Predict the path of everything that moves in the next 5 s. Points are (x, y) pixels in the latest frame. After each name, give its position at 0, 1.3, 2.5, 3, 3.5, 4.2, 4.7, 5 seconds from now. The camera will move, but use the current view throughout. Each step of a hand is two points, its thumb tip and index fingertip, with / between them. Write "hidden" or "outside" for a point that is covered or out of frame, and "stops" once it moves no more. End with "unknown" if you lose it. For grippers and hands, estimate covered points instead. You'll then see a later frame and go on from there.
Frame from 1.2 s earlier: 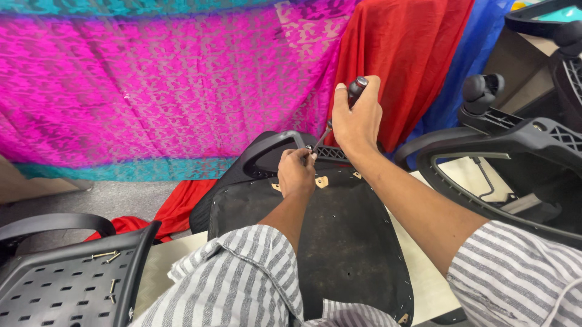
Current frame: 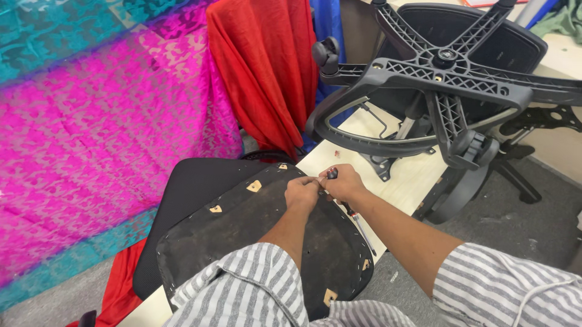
screwdriver with black and red handle: (346, 205) (393, 229) (423, 239) (423, 236) (395, 227) (285, 239) (249, 258) (251, 256)
metal screw: hidden hidden hidden hidden hidden (214, 257) (197, 264) (197, 264)
left hand: (318, 180)/(317, 181) (365, 190)/(368, 202) (396, 191)/(394, 199) (396, 193)/(396, 202) (361, 186)/(360, 191) (208, 250)/(209, 252) outside (195, 298)/(196, 297)
right hand: (319, 181)/(320, 180) (371, 190)/(376, 200) (403, 193)/(409, 204) (406, 195)/(407, 201) (369, 184)/(374, 196) (244, 230)/(248, 231) (211, 260)/(212, 259) (216, 258)/(219, 254)

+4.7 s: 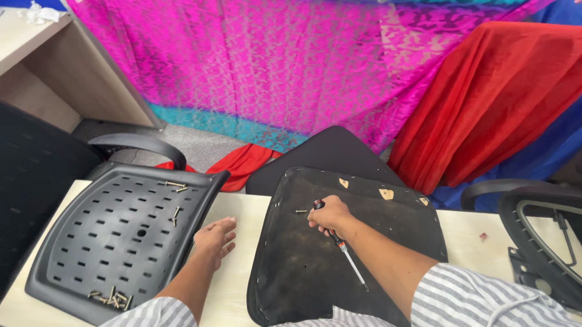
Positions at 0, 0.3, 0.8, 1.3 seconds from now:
screwdriver with black and red handle: (339, 243) (339, 242) (331, 241) (309, 223)
left hand: (234, 221)/(233, 221) (276, 230)/(275, 229) (290, 220)/(291, 226) (284, 201)/(287, 204)
right hand: (312, 217)/(313, 218) (313, 218)/(318, 218) (302, 216)/(310, 215) (287, 200)/(288, 202)

